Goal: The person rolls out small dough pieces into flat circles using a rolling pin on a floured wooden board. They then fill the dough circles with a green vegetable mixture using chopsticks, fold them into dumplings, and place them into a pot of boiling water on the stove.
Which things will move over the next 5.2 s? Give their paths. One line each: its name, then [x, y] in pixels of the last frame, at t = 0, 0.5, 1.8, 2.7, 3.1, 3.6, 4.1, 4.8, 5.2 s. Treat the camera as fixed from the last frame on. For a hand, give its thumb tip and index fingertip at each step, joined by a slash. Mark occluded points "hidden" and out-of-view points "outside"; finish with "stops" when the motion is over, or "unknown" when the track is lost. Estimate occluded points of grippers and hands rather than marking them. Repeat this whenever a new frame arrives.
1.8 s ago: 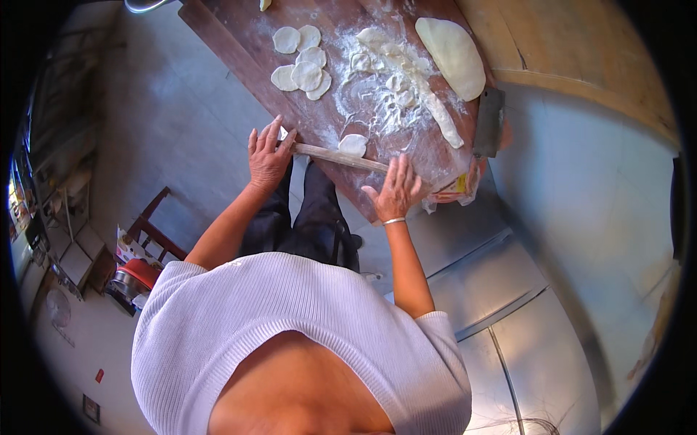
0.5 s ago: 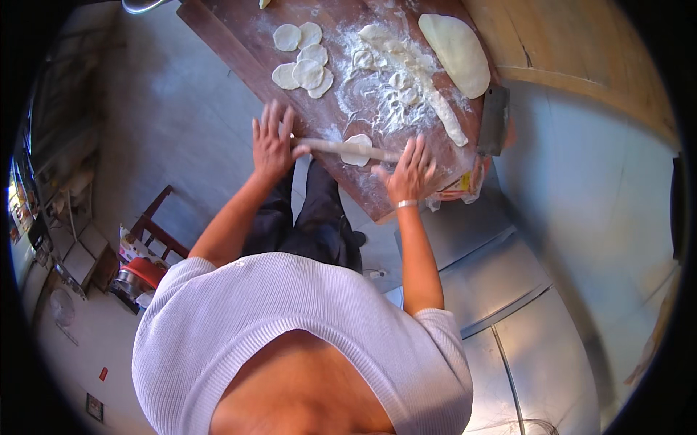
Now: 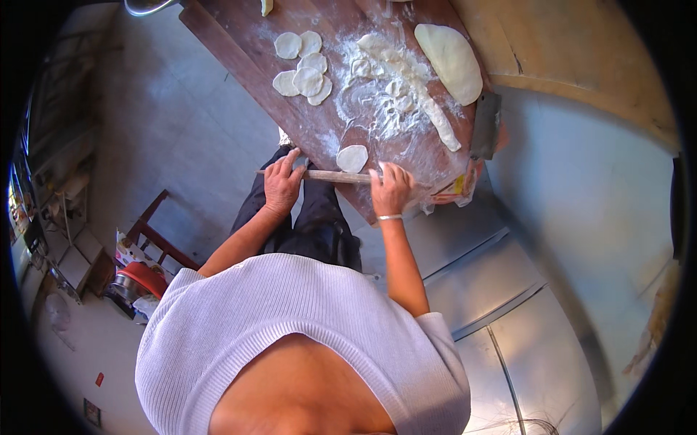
wooden rolling pin: [341, 177] [336, 180] [340, 171] [354, 153] [354, 164] [362, 150] [350, 172] [354, 166] [354, 161]
round dough wrapper: [352, 159] [340, 142] [309, 68] stops
left hand: [300, 175]/[302, 166] [299, 173]/[300, 168] [302, 167]/[302, 159] [316, 156]/[294, 118] [316, 173]/[298, 135] [320, 165]/[297, 130] [307, 173]/[310, 165] [313, 178]/[302, 141] [308, 163]/[306, 138]
right hand: [367, 173]/[382, 162] [346, 139]/[354, 138] [328, 166]/[360, 140] [384, 173]/[424, 154] [384, 182]/[421, 161] [393, 158]/[431, 138] [355, 183]/[371, 156] [386, 164]/[411, 147] [393, 166]/[411, 154]

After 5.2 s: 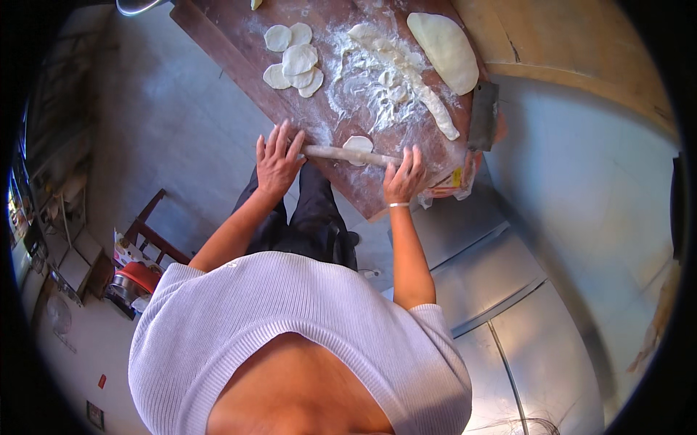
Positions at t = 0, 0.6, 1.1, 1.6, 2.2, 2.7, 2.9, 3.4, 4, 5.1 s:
wooden rolling pin: [348, 154] [331, 175] [324, 159] [319, 156] [333, 141] [352, 128] [354, 132] [393, 77] hidden hidden
round dough wrapper: [357, 150] [353, 147] [297, 92] [297, 92] [297, 92] [297, 92] [297, 92] [297, 92] hidden hidden
small dough piece: hidden hidden [393, 78] [330, 131] [330, 140] [330, 140] [330, 140] [330, 140] hidden hidden
left hand: [302, 156]/[299, 132] [287, 167]/[286, 161] [277, 154]/[274, 148] [280, 150]/[278, 145] [299, 151]/[279, 114] [305, 133]/[298, 109] [309, 128]/[309, 117] [229, 144]/[219, 129] [104, 167]/[103, 169] [71, 240]/[73, 242]
right hand: [389, 159]/[407, 147] [358, 139]/[363, 143] [393, 83]/[403, 87] [343, 147]/[349, 139] [371, 165]/[403, 141] [390, 155]/[416, 131] [395, 153]/[406, 138] [403, 117]/[420, 109] [77, 60]/[77, 63] [53, 216]/[53, 213]

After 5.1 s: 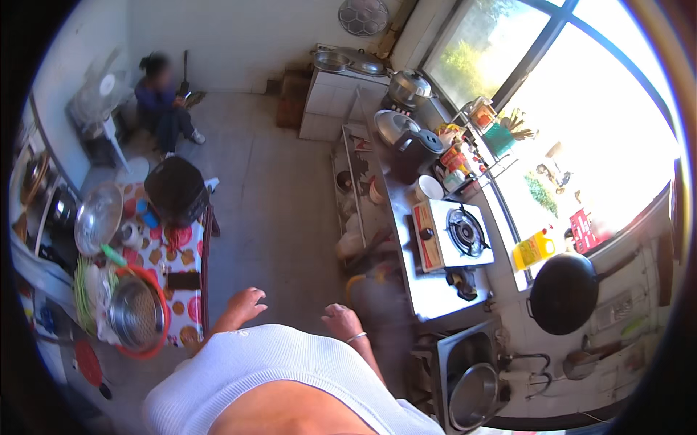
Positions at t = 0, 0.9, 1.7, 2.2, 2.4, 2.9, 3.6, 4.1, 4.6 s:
steel pot lid with black knob: [411, 83] [411, 83] [411, 83] [411, 81] [412, 80] [396, 44] [337, 52] [333, 56] [340, 46]
left hand: [266, 308]/[263, 298] [284, 139]/[284, 135] [392, 55]/[396, 54] [414, 83]/[421, 85] [415, 82]/[421, 83] [393, 37]/[398, 34] [336, 51]/[337, 48] [329, 55]/[334, 50] [354, 80]/[355, 80]
right hand: [324, 318]/[329, 312] [354, 107]/[361, 109] [389, 124]/[400, 130] [396, 132]/[405, 131] [398, 129]/[405, 130] [396, 133]/[401, 134] [373, 123]/[375, 124] [351, 116]/[353, 117] [330, 131]/[331, 135]

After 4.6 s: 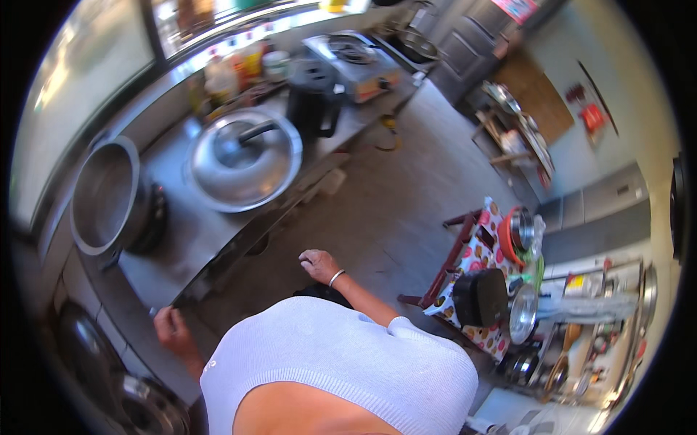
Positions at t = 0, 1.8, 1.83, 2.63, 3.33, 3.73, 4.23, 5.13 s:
left hand: [174, 313]/[171, 311] [512, 129]/[513, 127] [512, 128]/[513, 127] [525, 132]/[524, 133] [519, 128]/[518, 131] [522, 125]/[525, 130] stops
right hand: [304, 263]/[304, 259] [525, 147]/[525, 148] [525, 146]/[525, 147] [524, 135]/[525, 136] [522, 130]/[523, 127] [529, 130]/[528, 128] stops

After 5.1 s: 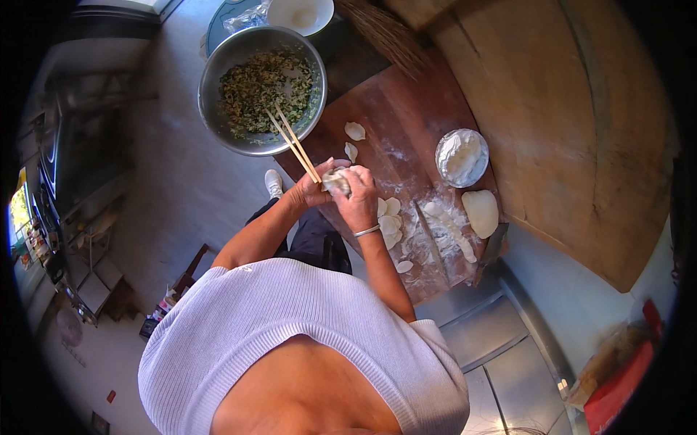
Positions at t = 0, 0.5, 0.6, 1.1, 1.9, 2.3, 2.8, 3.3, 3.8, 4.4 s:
handful of dumplings: [335, 182] [310, 190] [306, 193] [217, 232] [109, 299] [115, 325] [94, 323] [82, 318] [71, 310] [54, 296]
small bunch of dumplings: [353, 140] [352, 144] [355, 153] [291, 229] [97, 292] [79, 307] [56, 303] [51, 285] stops
left hand: [329, 158]/[348, 162] [306, 169]/[323, 172] [302, 173]/[319, 176] [211, 218]/[223, 210] [110, 299]/[107, 292] [120, 327]/[117, 324] [98, 323]/[96, 321] [85, 318]/[84, 315] [72, 308]/[71, 305] [53, 294]/[53, 290]
right hand: [335, 186]/[342, 173] [349, 146]/[352, 137] [354, 154]/[356, 145] [304, 223]/[299, 209] [98, 283]/[100, 281] [82, 303]/[83, 301] [57, 297]/[56, 295] [51, 276]/[51, 276] [43, 274]/[42, 273] [57, 297]/[51, 294]

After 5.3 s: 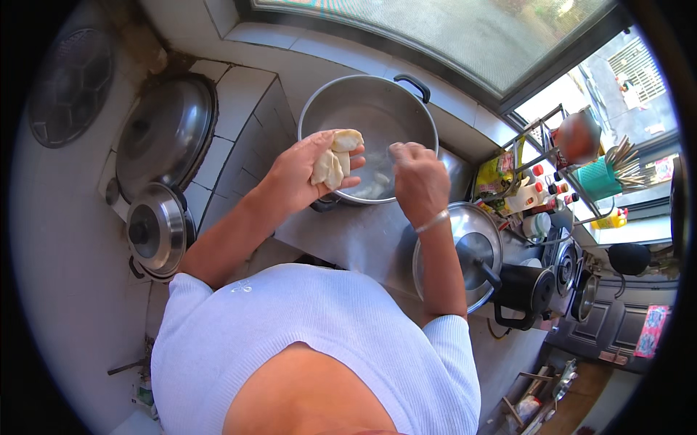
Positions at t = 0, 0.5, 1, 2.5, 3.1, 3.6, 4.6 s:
handful of dumplings: [335, 159] [341, 174] [343, 156] hidden hidden hidden hidden
left hand: [324, 129]/[350, 135] [347, 153]/[359, 151] [348, 166]/[359, 152] [499, 366]/[504, 364] [519, 386]/[526, 383] [535, 405]/[538, 404] [554, 409]/[556, 407]
right hand: [398, 165]/[395, 150] [380, 163]/[385, 151] [419, 194]/[425, 174] [464, 403]/[473, 402] [503, 422]/[505, 422] outside [521, 427]/[518, 429]

